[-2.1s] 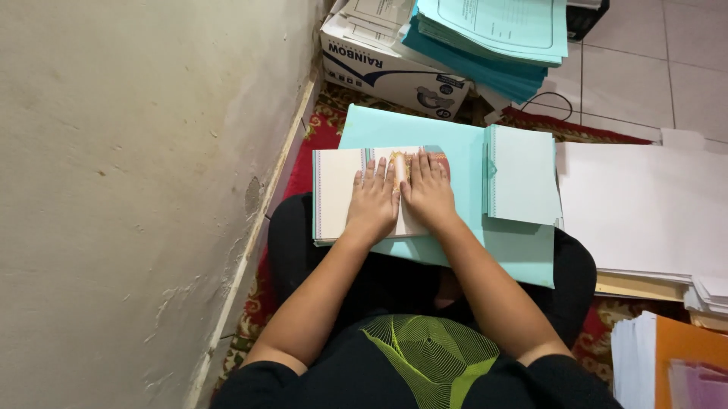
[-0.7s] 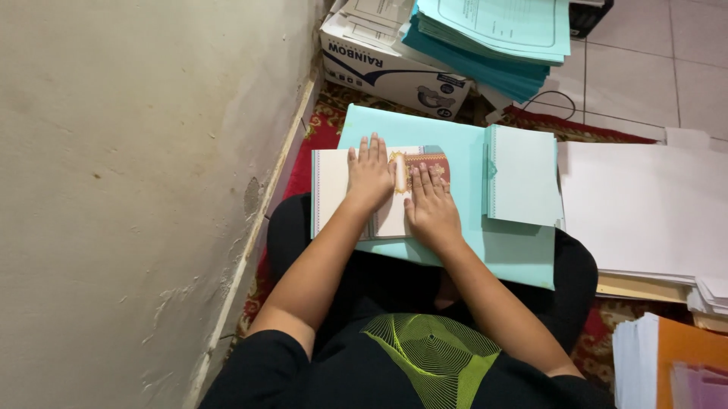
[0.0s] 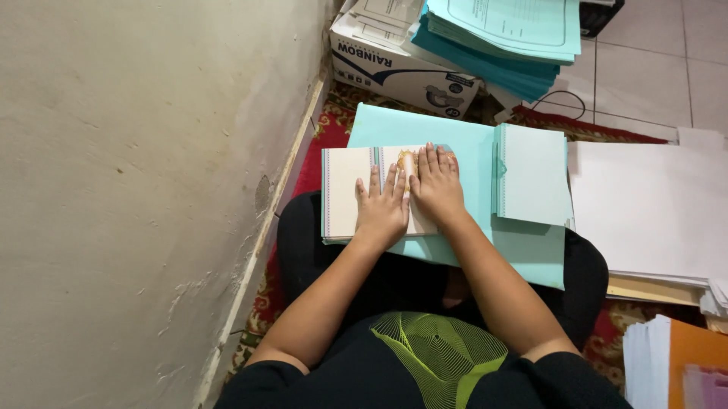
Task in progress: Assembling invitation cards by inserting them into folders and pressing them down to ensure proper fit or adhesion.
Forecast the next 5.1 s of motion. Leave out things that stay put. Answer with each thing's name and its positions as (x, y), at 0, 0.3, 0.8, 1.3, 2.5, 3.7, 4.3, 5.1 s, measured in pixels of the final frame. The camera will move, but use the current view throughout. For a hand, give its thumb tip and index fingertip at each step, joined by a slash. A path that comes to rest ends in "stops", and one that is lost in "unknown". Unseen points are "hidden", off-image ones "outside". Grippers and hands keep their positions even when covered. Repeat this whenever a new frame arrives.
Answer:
cream and teal invitation card: (533, 174) (533, 174) (533, 174) (533, 174) (533, 174) (522, 169) (426, 172) (395, 188)
left hand: (408, 199)/(405, 173) (407, 187)/(400, 166) (406, 181)/(396, 158) (404, 179)/(396, 157) (405, 200)/(393, 169) (403, 196)/(396, 170) (382, 180)/(366, 165) (335, 186)/(330, 183)
right hand: (411, 178)/(422, 152) (415, 198)/(424, 169) (409, 178)/(423, 153) (413, 210)/(424, 178) (412, 198)/(423, 168) (528, 188)/(528, 193) (487, 190)/(488, 175) (462, 208)/(452, 187)

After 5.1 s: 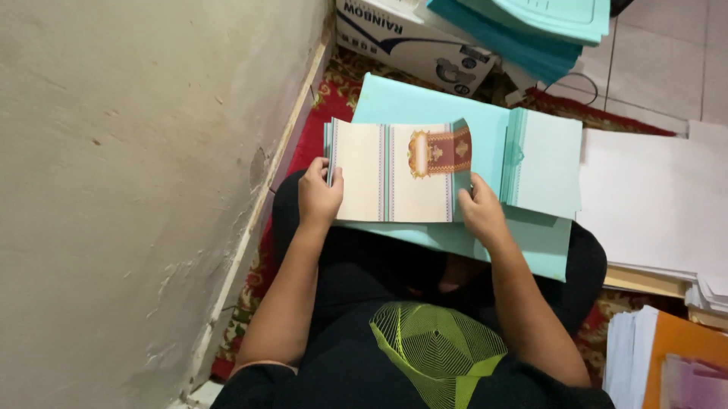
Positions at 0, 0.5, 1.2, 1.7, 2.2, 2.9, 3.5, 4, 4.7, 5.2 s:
left hand: (338, 167)/(331, 164) (336, 176)/(321, 148) (331, 172)/(321, 150) (376, 177)/(372, 150) (399, 182)/(391, 154) (406, 184)/(392, 154) (411, 186)/(389, 150) (411, 185)/(389, 149) (407, 183)/(388, 149) (408, 159)/(389, 129)
right hand: (469, 197)/(461, 175) (456, 192)/(468, 172) (451, 194)/(470, 168) (449, 194)/(467, 169) (454, 196)/(471, 153) (417, 176)/(433, 150) (411, 163)/(429, 134) (412, 176)/(430, 144) (412, 184)/(431, 152) (412, 177)/(431, 150)

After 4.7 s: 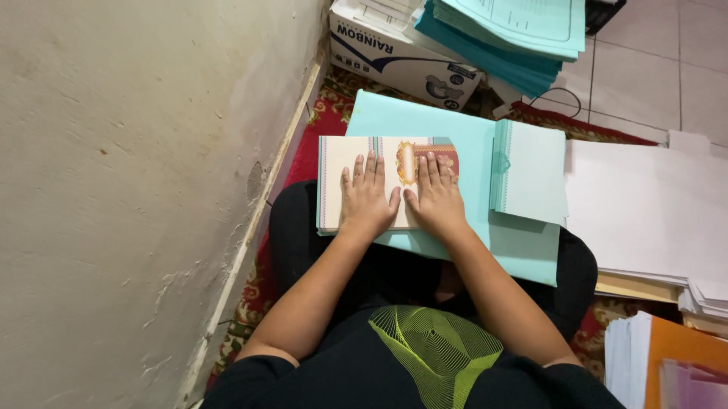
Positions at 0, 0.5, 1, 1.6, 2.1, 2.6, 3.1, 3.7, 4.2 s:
left hand: (399, 190)/(381, 159) (400, 168)/(381, 140) (399, 165)/(382, 138) (404, 194)/(395, 166) (403, 160)/(394, 137) (401, 162)/(392, 137) (402, 160)/(393, 137) (400, 160)/(392, 138) (402, 217)/(393, 188)
right hand: (405, 192)/(422, 161) (405, 186)/(423, 159) (403, 167)/(421, 140) (407, 189)/(425, 159) (407, 190)/(426, 159) (405, 165)/(426, 137) (410, 193)/(435, 166) (409, 189)/(433, 160) (410, 188)/(433, 158)

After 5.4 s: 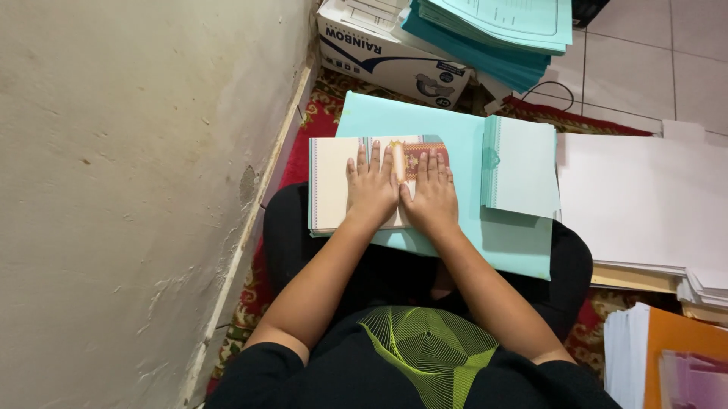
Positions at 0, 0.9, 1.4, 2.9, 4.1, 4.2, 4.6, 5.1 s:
cream and teal invitation card: (524, 166) (524, 166) (524, 166) (524, 166) (527, 153) (535, 146) (411, 176) (398, 193)
left hand: (396, 176)/(389, 150) (385, 155)/(375, 131) (382, 197)/(380, 170) (381, 202)/(377, 172) (382, 202)/(376, 172) (381, 202)/(375, 173) (347, 184)/(384, 166) (381, 199)/(380, 177)
right hand: (403, 189)/(424, 156) (402, 188)/(424, 157) (404, 187)/(421, 158) (493, 191)/(505, 182) (555, 192)/(547, 188) (573, 187)/(571, 185) (476, 208)/(483, 205) (395, 227)/(411, 189)

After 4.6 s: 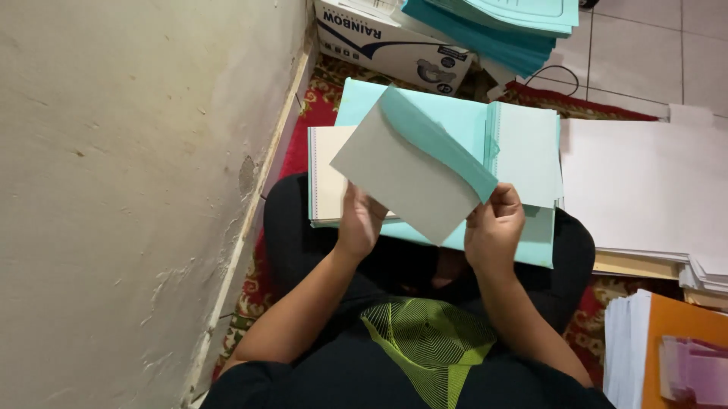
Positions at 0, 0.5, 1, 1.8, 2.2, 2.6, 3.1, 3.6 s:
cream and teal invitation card: (414, 165) (400, 183) (421, 180) (383, 171) stops
left hand: (348, 174)/(386, 155) (384, 190)/(382, 166) (398, 197)/(406, 181) (327, 198)/(315, 194) (371, 191)/(338, 163) (370, 187)/(331, 161) stops
right hand: (480, 198)/(487, 194) (398, 217)/(413, 179) (435, 196)/(419, 193) (440, 182)/(451, 186) (439, 179)/(448, 184) (434, 179)/(441, 184) stops

